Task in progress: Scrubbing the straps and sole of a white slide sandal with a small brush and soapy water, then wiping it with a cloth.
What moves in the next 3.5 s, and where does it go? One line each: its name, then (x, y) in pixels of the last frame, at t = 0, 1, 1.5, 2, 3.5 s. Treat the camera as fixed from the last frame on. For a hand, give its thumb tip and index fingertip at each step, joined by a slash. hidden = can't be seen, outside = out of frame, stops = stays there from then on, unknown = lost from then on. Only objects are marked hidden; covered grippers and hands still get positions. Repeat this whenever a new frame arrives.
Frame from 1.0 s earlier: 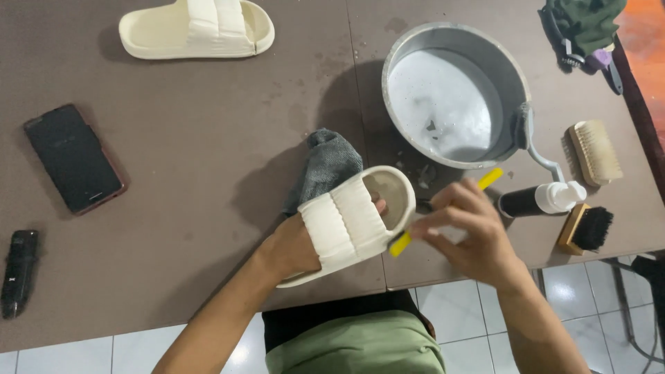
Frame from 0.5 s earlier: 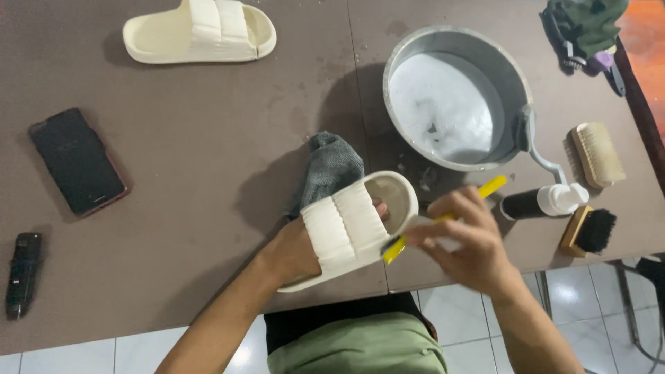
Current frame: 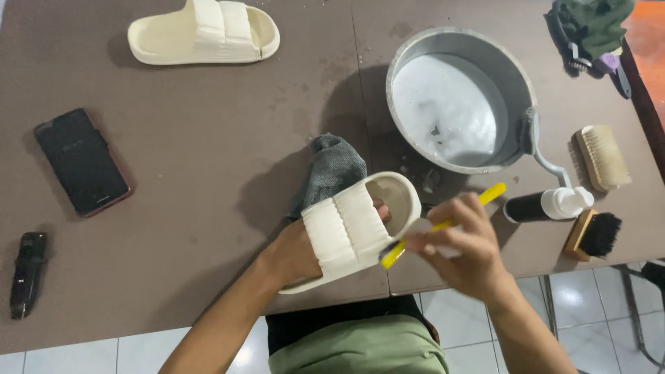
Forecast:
white slide sandal: (349, 231) (297, 173) (318, 191) (304, 178) (372, 152)
small yellow brush: (444, 224) (399, 193) (346, 77) (382, 103) (492, 140)
gray cloth: (332, 170) (364, 173) (351, 163) (336, 186) (336, 186)
left hand: (320, 264)/(302, 265) (322, 214)/(295, 227) (327, 213)/(299, 230) (305, 207)/(281, 214) (355, 173)/(379, 141)
right hand: (423, 224)/(429, 226) (364, 180)/(374, 176) (337, 99)/(351, 89) (373, 124)/(370, 104) (500, 149)/(487, 138)

